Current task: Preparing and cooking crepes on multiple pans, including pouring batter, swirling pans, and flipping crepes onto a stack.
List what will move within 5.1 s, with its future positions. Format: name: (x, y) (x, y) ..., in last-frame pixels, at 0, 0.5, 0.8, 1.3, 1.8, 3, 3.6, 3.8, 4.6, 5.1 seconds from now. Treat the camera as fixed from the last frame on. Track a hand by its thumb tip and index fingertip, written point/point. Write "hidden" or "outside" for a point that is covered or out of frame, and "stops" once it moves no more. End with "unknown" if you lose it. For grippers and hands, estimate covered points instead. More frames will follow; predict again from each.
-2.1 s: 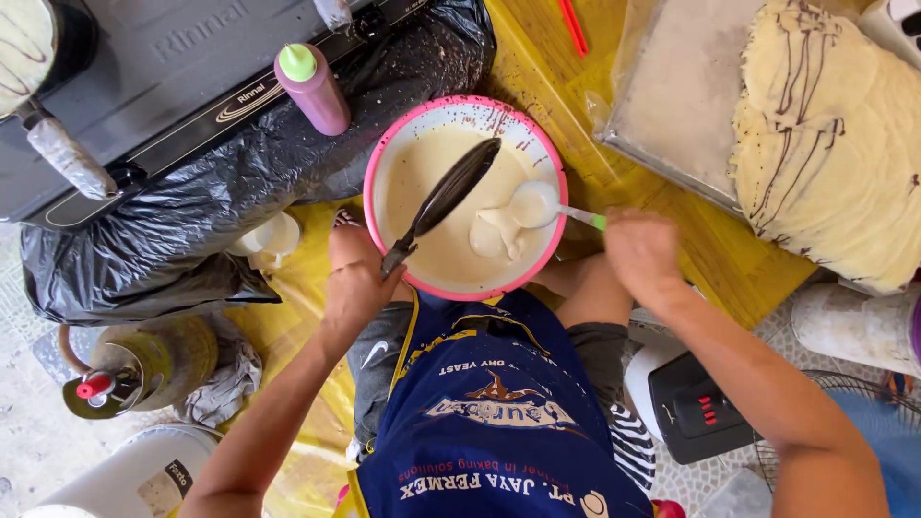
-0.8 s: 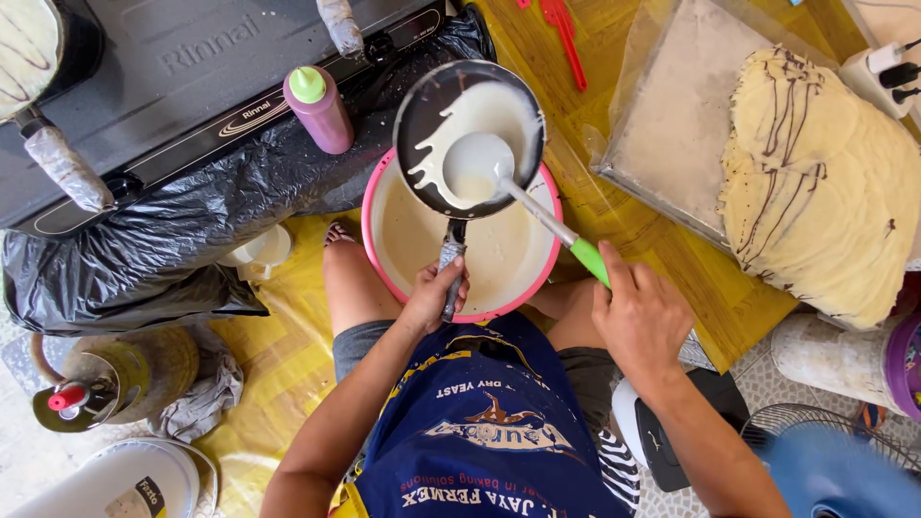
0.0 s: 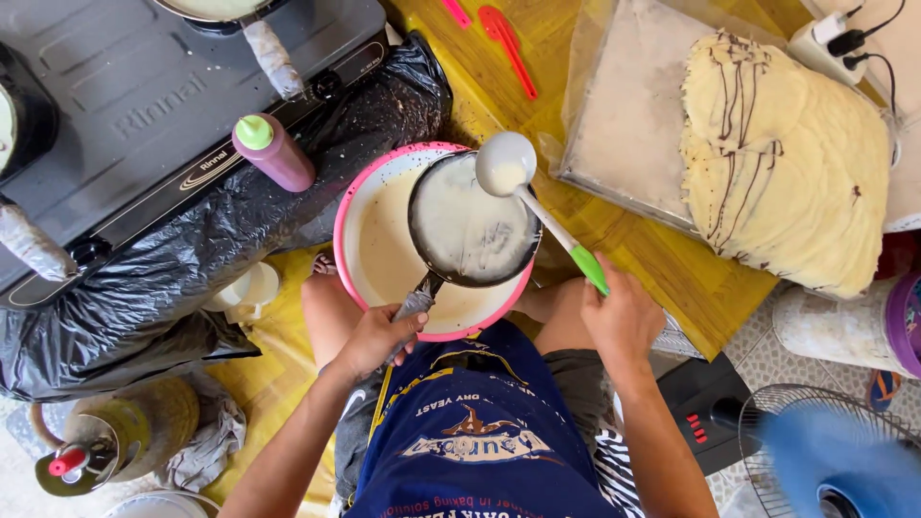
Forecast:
small black frying pan with wrapped handle: (473, 219) (428, 217) (451, 242) (434, 239) (430, 229) outside outside stops
small black frying pan with wrapped handle: (7, 132) (7, 132) (7, 132) (7, 132) outside (604, 170) (765, 135) (774, 118) (61, 339) (356, 246)
ladle with green handle: (544, 216) (533, 254) (505, 295) (482, 304) hidden (531, 315) stops
purple squeeze bottle with green cap: (275, 152) (275, 152) (275, 152) (275, 152) (275, 152) (275, 152) (275, 152) (275, 152) (302, 166) (442, 241)
left hand: (426, 316)/(417, 330) (386, 304)/(355, 311) (377, 326)/(352, 325) (372, 313)/(369, 316) (409, 336)/(402, 339) outside/(24, 249) unknown
right hand: (589, 284)/(597, 256) (576, 291)/(577, 269) (543, 313)/(528, 300) (511, 317)/(519, 304) (27, 252)/(62, 268) (650, 307)/(617, 274) (765, 244)/(795, 209) (783, 230)/(814, 190) (286, 221)/(330, 151) (421, 271)/(431, 194)

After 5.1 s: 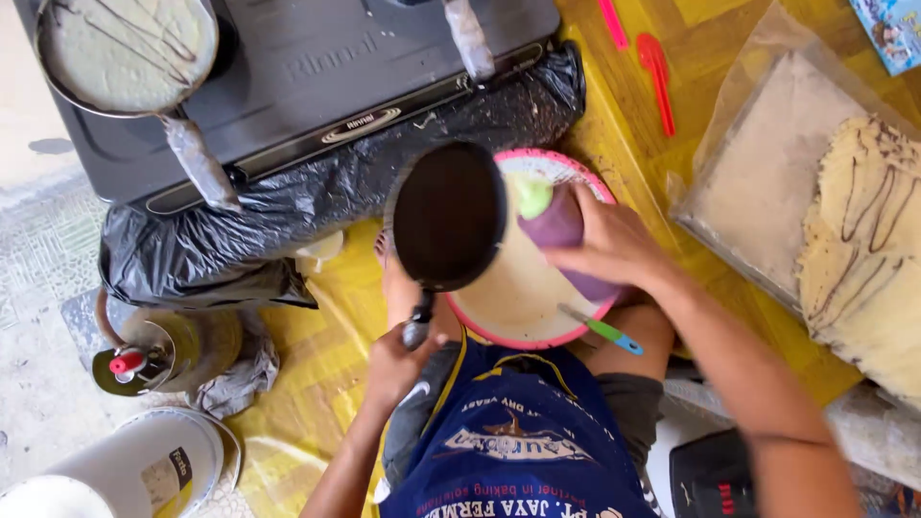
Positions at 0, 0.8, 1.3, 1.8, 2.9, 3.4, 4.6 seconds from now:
small black frying pan with wrapped handle: (448, 214) (607, 263) (204, 201) (467, 218) (520, 200) (523, 196) (596, 247)
ladle with green handle: (596, 325) (596, 325) (587, 310) (581, 299) (607, 238) (624, 226) (645, 240)
purple squeeze bottle with green cap: (564, 233) (690, 341) (464, 131) (428, 109) stops
left hand: (443, 336)/(422, 347) (545, 353)/(531, 356) (339, 340)/(332, 344) (441, 338)/(428, 347) (475, 267)/(464, 290) (493, 299)/(500, 318) (524, 332)/(511, 345)
right hand: (534, 257)/(559, 185) (656, 342)/(689, 312) (444, 159)/(479, 107) (582, 302)/(595, 293) (678, 308)/(669, 278) (695, 299)/(687, 271) (681, 324)/(691, 293)

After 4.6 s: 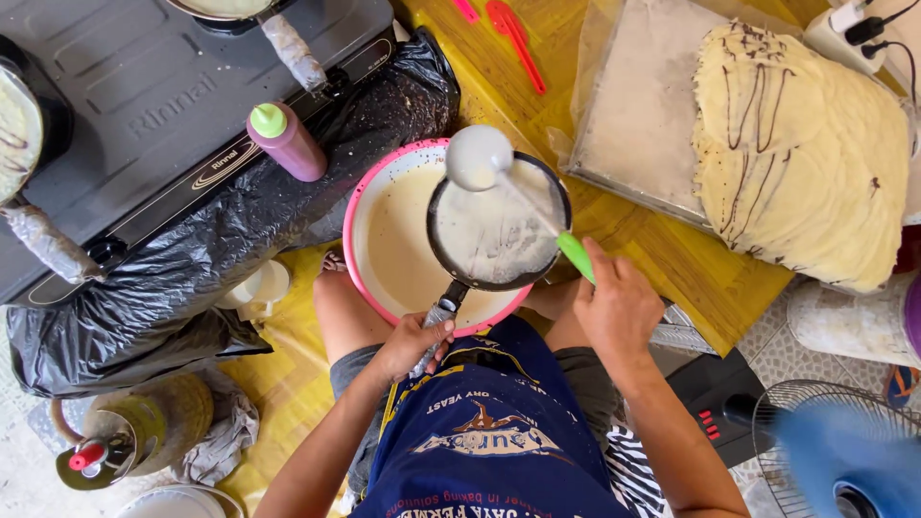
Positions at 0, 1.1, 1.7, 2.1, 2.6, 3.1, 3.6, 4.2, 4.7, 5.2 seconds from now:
small black frying pan with wrapped handle: (498, 222) (449, 229) (442, 224) (377, 70) outside hidden hidden outside stops
small black frying pan with wrapped handle: (227, 6) (227, 6) (227, 6) outside (656, 78) (786, 107) (800, 58) (118, 226) (307, 237) (500, 236)
ladle with green handle: (527, 201) (516, 285) (536, 285) stops
purple squeeze bottle with green cap: (288, 141) (288, 141) (288, 141) (288, 141) (288, 141) (288, 141) (288, 141) (288, 141) (413, 201) (571, 281)
left hand: (452, 322)/(446, 338) (374, 310)/(370, 311) (413, 316)/(397, 325) (388, 191)/(394, 207) (312, 18)/(334, 43) (399, 224)/(441, 254) (442, 249)/(452, 251) (299, 358)/(282, 339) (348, 354)/(345, 372) (475, 334)/(463, 348)
right hand: (592, 274)/(589, 242) (538, 298)/(521, 287) (375, 65)/(377, 66) outside (691, 229)/(655, 212) (757, 252)/(796, 215) (751, 207)/(800, 167) (352, 201)/(367, 193) (394, 228)/(412, 163) (549, 292)/(566, 251)

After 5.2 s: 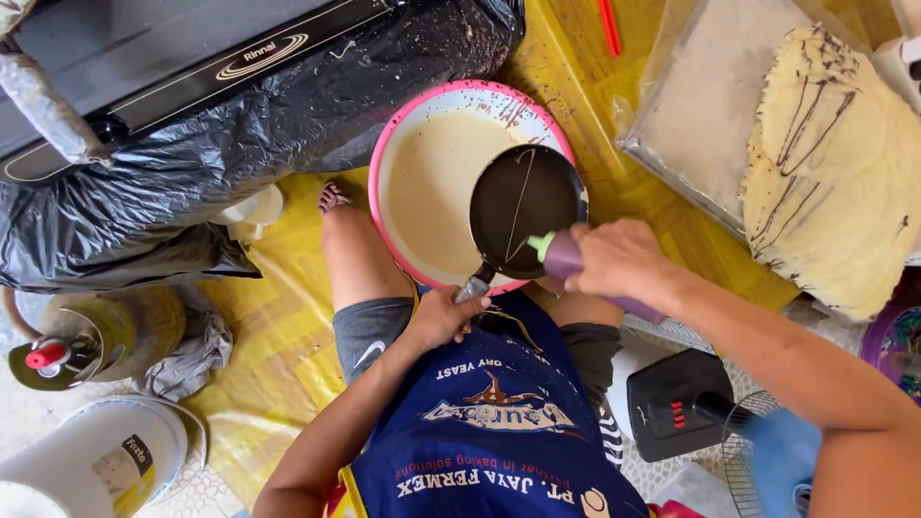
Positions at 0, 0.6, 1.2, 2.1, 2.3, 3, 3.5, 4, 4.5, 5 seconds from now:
small black frying pan with wrapped handle: (528, 211) (293, 104) (279, 76) (651, 343) (656, 380) (594, 187) (406, 156) (432, 172) (441, 177) (414, 147)
ladle with green handle: (552, 265) (552, 265) (552, 265) (552, 265) (552, 265) (552, 265) (552, 265) (539, 213) (542, 225) (534, 163)
purple squeeze bottle with green cap: (593, 269) (495, 95) (420, 75) (319, 47) stops
small red plastic spatula: (609, 26) (609, 26) outside (626, 423) (624, 443) (645, 282) outside (571, 25) stops
left hand: (485, 306)/(469, 317) (364, 284)/(351, 283) (333, 280)/(324, 265) (571, 354)/(544, 348) (577, 372)/(553, 361) (483, 291)/(471, 296) (378, 274)/(377, 287) (395, 268)/(364, 285) (399, 252)/(372, 269) (383, 236)/(382, 260)
right hand: (568, 276)/(589, 236) (456, 122)/(497, 53) (580, 45)/(591, 6) (591, 437)/(598, 432) (591, 447)/(613, 441) (616, 326)/(632, 300) (544, 73)/(557, 32) (566, 229)/(565, 223) (609, 270)/(607, 238) (599, 235)/(597, 201)

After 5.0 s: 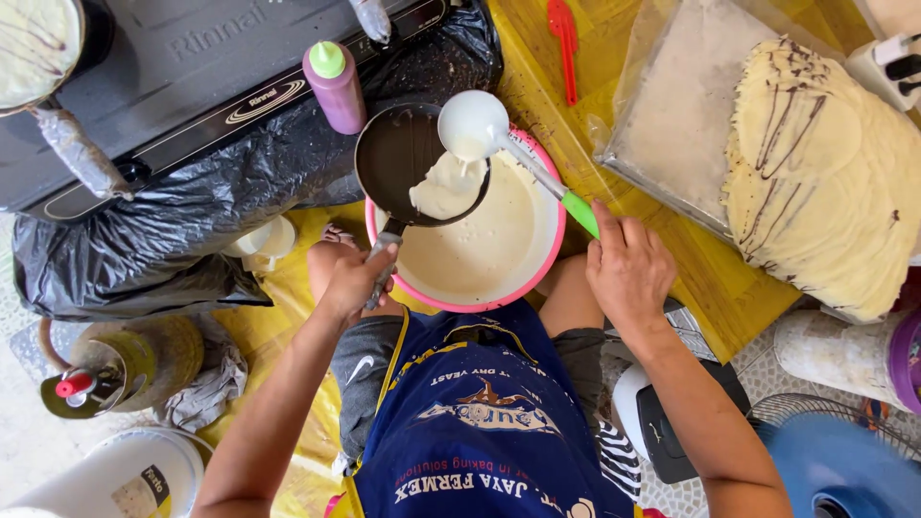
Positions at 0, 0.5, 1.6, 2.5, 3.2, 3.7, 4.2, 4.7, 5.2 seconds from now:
small black frying pan with wrapped handle: (32, 49) (32, 49) (32, 49) (32, 49) (26, 30) outside (688, 169) (780, 159) (458, 43)
small black frying pan with wrapped handle: (422, 164) (465, 132) (464, 197) (465, 201) (415, 118) outside hidden hidden hidden
ladle with green handle: (530, 164) (536, 195) (580, 218) (532, 281) (546, 282) (558, 282) stops
left hand: (393, 248)/(393, 272) (452, 251)/(456, 266) (423, 281)/(394, 283) (394, 274)/(386, 264) (379, 267)/(379, 273) (49, 137)/(87, 156) (110, 276)/(167, 300) (275, 258)/(301, 280) (537, 255)/(518, 207)
right hand: (600, 238)/(595, 203) (621, 269)/(609, 239) (620, 280)/(624, 252) (546, 292)/(549, 272) outside/(1, 119) (508, 147)/(466, 124) (688, 294)/(678, 288) (770, 269)/(811, 237) (559, 213)/(531, 218)

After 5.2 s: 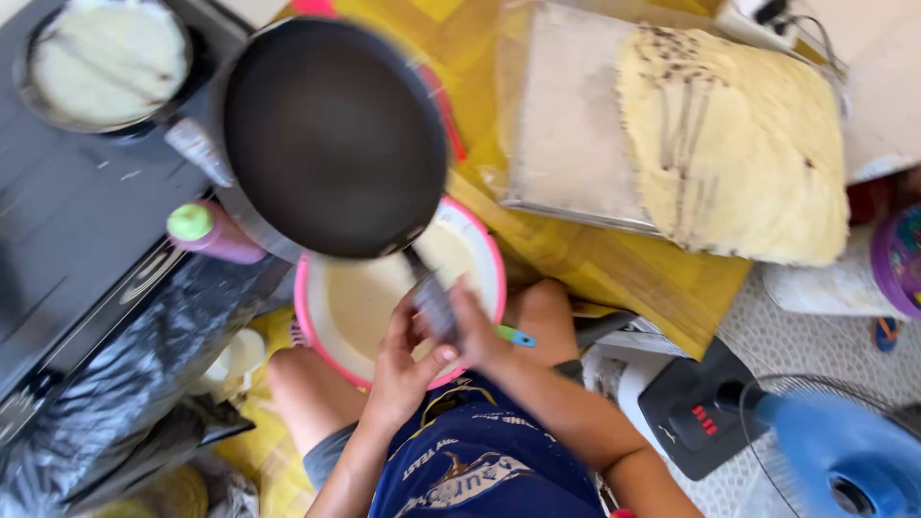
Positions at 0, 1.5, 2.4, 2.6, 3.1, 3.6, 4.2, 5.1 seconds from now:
small black frying pan with wrapped handle: (334, 138) (473, 279) (124, 368) (256, 296) (378, 274) (381, 245) (366, 233) (443, 259)
ladle with green handle: (514, 337) (514, 337) (483, 318) (478, 315) (495, 269) (436, 266) (425, 248) (482, 240)
purple squeeze bottle with green cap: (216, 233) (540, 295) (182, 261) stops
left hand: (445, 348)/(419, 299) (459, 393)/(450, 405) (264, 467)/(263, 466) (317, 427)/(316, 430) (360, 378)/(341, 400) (354, 341)/(357, 362) (382, 352)/(399, 364) (409, 367)/(406, 384)
right hand: (469, 282)/(448, 292) (516, 324)/(543, 284) (265, 288)/(274, 217) (461, 307)/(469, 286) (543, 281)/(540, 271) (522, 300)/(499, 274) (523, 298)/(497, 275) (546, 306)/(542, 271)

